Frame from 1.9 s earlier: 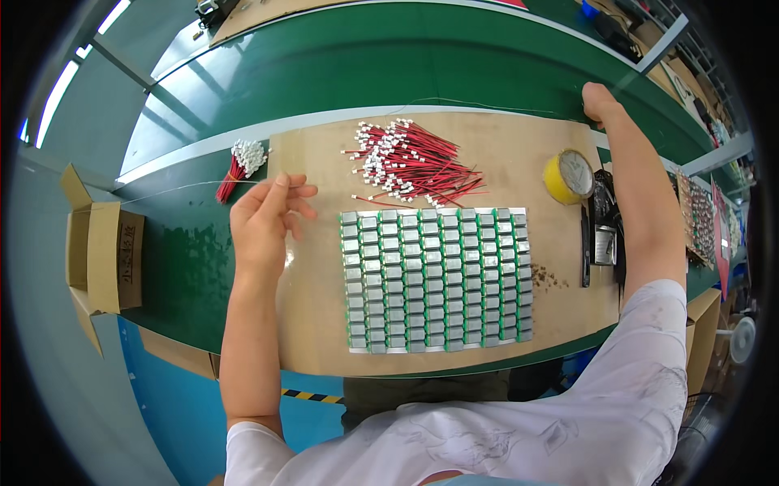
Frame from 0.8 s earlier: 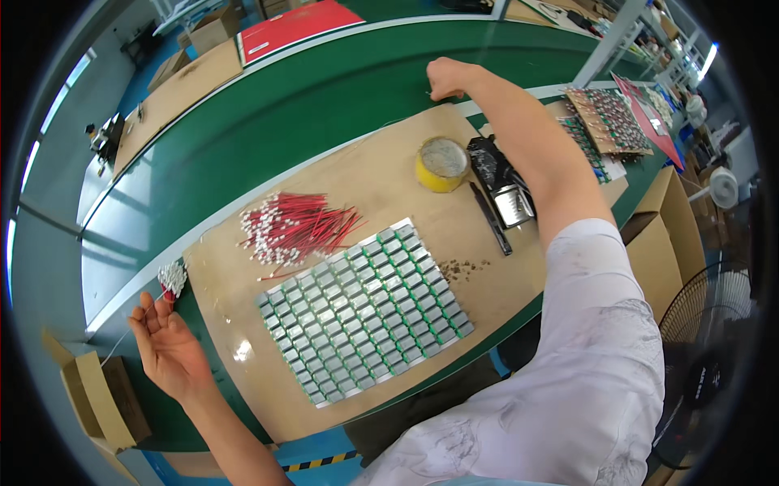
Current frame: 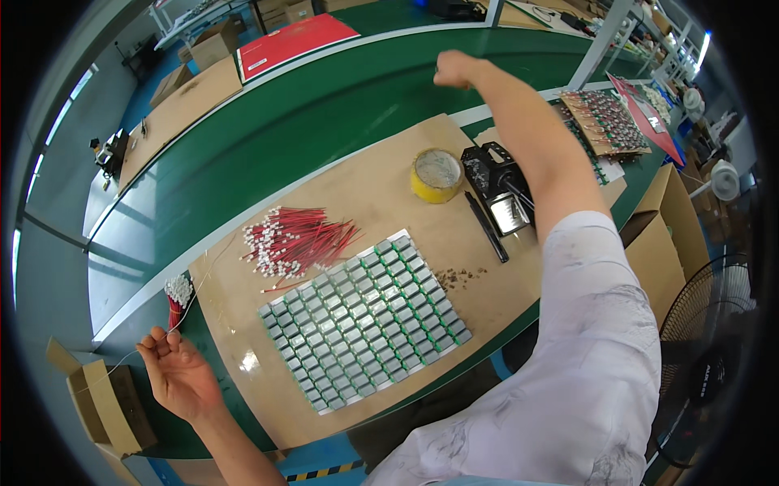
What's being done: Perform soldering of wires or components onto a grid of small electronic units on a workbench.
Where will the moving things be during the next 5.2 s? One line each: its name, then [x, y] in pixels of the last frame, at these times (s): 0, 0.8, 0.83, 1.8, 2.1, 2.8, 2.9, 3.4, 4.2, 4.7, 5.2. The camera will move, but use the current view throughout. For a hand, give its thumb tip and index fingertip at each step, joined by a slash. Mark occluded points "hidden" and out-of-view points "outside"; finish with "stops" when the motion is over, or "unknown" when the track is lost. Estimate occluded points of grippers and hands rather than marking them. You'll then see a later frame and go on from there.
thin silver solder wire: [204, 276] outside outside [286, 451] [377, 436] outside outside outside [475, 408] [433, 414] [364, 381]
left hand: [139, 351]/[147, 339] outside outside outside outside outside outside outside [361, 455]/[350, 440] [425, 415]/[423, 404] [365, 377]/[367, 376]
right hand: [439, 78]/[452, 81] outside outside unknown

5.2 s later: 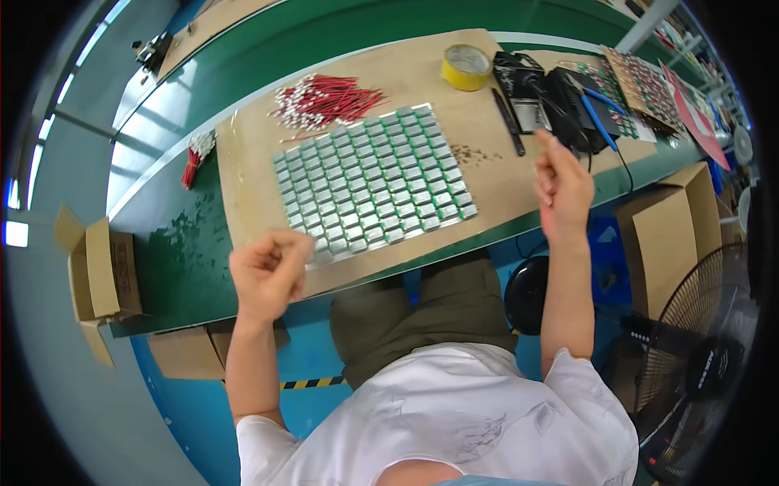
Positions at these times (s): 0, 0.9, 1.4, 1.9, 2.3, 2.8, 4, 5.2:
thin silver solder wire: [304, 249] [291, 128] [312, 118] [292, 133] [269, 146] [272, 151] [498, 89] [505, 87]
black soldering iron: [550, 109] [562, 114] [567, 117] [560, 120] [558, 121] [562, 121] [548, 124] [549, 126]
left hand: [305, 244]/[308, 244] [295, 123]/[293, 131] [312, 110]/[307, 118] [292, 116]/[288, 125] [260, 135]/[261, 144] [268, 141]/[269, 149] [497, 99]/[489, 77] [507, 93]/[501, 88]
right hand: [549, 149]/[539, 141] [562, 104]/[564, 100] [550, 97]/[546, 102] [539, 93]/[538, 96] [537, 95]/[540, 100] [542, 95]/[541, 96] [533, 97]/[522, 104] [538, 100]/[529, 102]

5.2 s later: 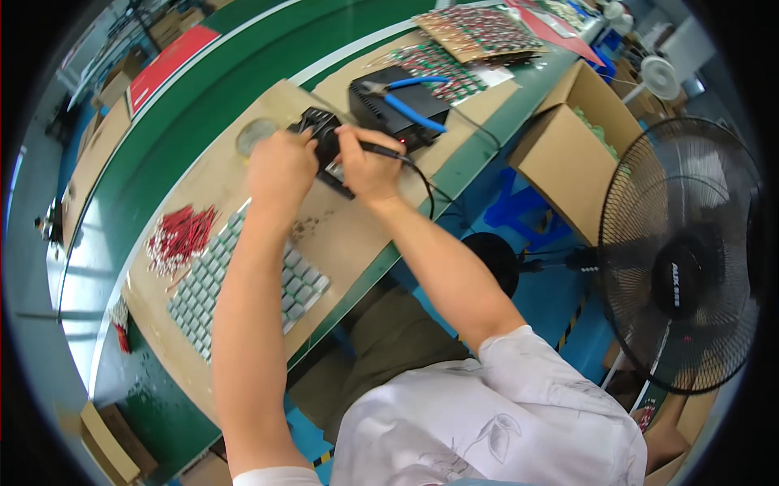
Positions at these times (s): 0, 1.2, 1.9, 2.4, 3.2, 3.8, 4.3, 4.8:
thin silver solder wire: [310, 136] [130, 274] [178, 272] [181, 271] [185, 269] [189, 359] [200, 364] [197, 363]
black soldering iron: [369, 147] [292, 116] [233, 203] [229, 206] [227, 211] [311, 157] [245, 169] [239, 175]
white sheet with grid of silver-green battery cells: [243, 279] [243, 279] [243, 279] [243, 279] [243, 279] [243, 279] [256, 297] [257, 294]
left hand: [314, 142]/[308, 138] [137, 292]/[135, 282] [181, 283]/[175, 276] [183, 282]/[178, 276] [186, 282]/[181, 274] [160, 304]/[165, 302] [168, 306]/[175, 297] [168, 308]/[175, 294]
right hand: [345, 130]/[340, 135] [311, 102]/[290, 111] [228, 180]/[229, 199] [225, 184]/[226, 202] [222, 189]/[222, 206] [301, 150]/[284, 136] [245, 182]/[234, 180] [244, 190]/[234, 189]

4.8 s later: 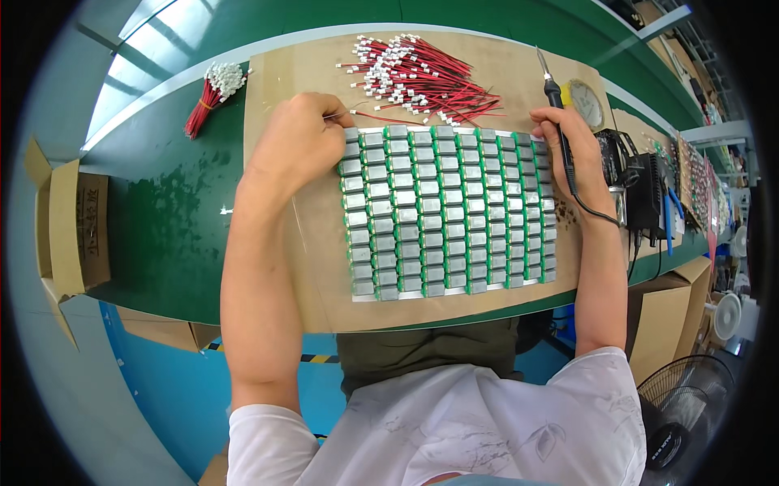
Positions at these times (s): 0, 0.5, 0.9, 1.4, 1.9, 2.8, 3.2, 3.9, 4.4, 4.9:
thin silver solder wire: [297, 221] [293, 216] [291, 219] [292, 211] [287, 218] [353, 306] [353, 303] [291, 270] [290, 257] [297, 245]
black soldering iron: [557, 112] [553, 111] [546, 109] [550, 112] [606, 207] [587, 273] [584, 273] [604, 205] [585, 255] [599, 240]
small clump of silver-green battery cells: [549, 270] [548, 269] [549, 275] [549, 272] [548, 274] [549, 273] [547, 273] [564, 262] [557, 268] [548, 275]
left hand: [322, 129]/[340, 121] [322, 126]/[337, 120] [321, 129]/[330, 126] [327, 121]/[331, 122] [288, 221]/[278, 220] [355, 305]/[349, 306] [351, 300]/[346, 301] [299, 274]/[297, 283] [291, 258]/[296, 259] [296, 242]/[295, 238]
right hand: [544, 125]/[538, 113] [540, 126]/[534, 113] [538, 129]/[529, 113] [541, 128]/[531, 113] [591, 215]/[585, 209] [550, 282]/[568, 274] [547, 282]/[564, 275] [587, 217]/[589, 210] [557, 277]/[572, 261] [583, 248]/[585, 240]

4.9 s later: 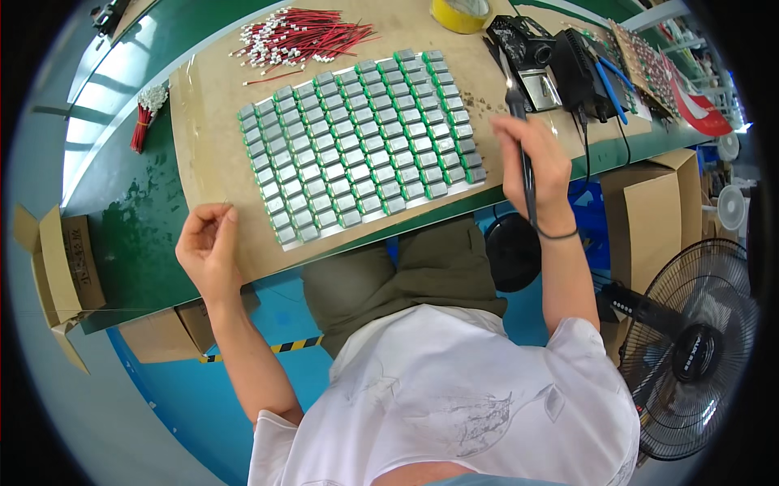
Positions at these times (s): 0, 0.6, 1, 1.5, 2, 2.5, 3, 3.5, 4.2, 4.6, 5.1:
thin silver solder wire: [228, 209] [235, 130] [232, 129] [236, 130] [235, 127] [236, 123] [234, 124] [214, 107] [223, 109] [225, 118] [232, 121]
black soldering iron: [519, 117] [463, 71] [467, 88] [491, 137] [510, 102] [455, 59] [447, 66] [490, 29] [322, 49] [326, 62] [319, 69]
left hand: [224, 206]/[225, 204] [242, 121]/[242, 125] [240, 121]/[247, 144] [243, 122]/[249, 143] [244, 120]/[245, 119] [250, 116]/[249, 116] [245, 119]/[244, 117] [227, 104]/[217, 103] [220, 115]/[219, 122] [223, 125]/[219, 132] [228, 125]/[223, 133]
right hand: [506, 132]/[499, 120] [467, 101]/[443, 65] [471, 122]/[452, 94] [487, 156]/[473, 138] [502, 117]/[488, 102] [450, 72]/[434, 59] [449, 97]/[430, 67] [477, 34]/[466, 6] [335, 34]/[313, 36] [337, 49]/[319, 49] [331, 58]/[313, 54]

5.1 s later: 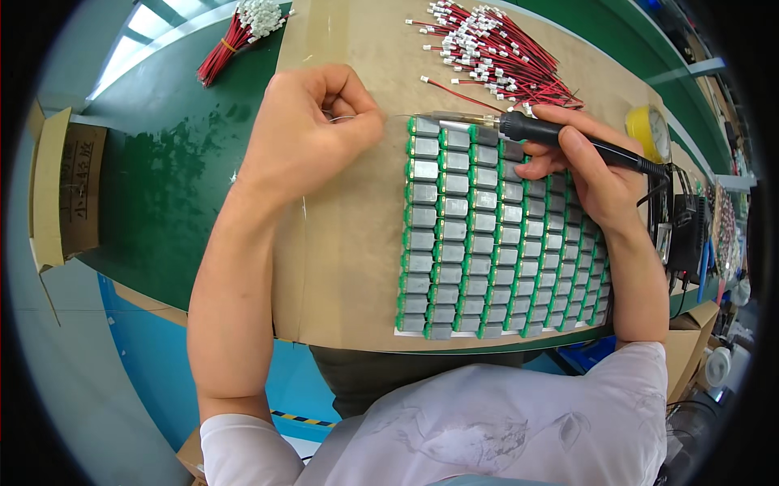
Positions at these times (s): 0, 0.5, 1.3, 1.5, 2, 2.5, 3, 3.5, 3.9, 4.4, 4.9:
thin silver solder wire: [380, 117] [381, 115] [373, 115] [374, 116] [377, 116] [382, 112] [332, 46] [366, 82] [379, 113] [386, 130] [388, 126]
black soldering iron: [536, 130] [533, 131] [535, 130] [530, 131] [530, 131] [531, 127] [592, 116] [556, 124] [542, 138] [536, 147] [534, 147]
left hand: [371, 119]/[359, 126] [368, 118]/[358, 125] [367, 123]/[358, 127] [367, 122]/[360, 126] [370, 119]/[361, 125] [374, 113]/[361, 121] [339, 53]/[329, 65] [364, 82]/[353, 87] [371, 116]/[361, 121] [375, 134]/[367, 133] [378, 128]/[367, 129]
right hand: [561, 133]/[536, 106] [552, 133]/[528, 105] [549, 134]/[525, 105] [544, 137]/[522, 107] [542, 136]/[519, 107] [546, 134]/[521, 106] [577, 120]/[547, 88] [577, 129]/[547, 98] [568, 142]/[539, 112] [562, 151]/[535, 122] [557, 153]/[533, 124]

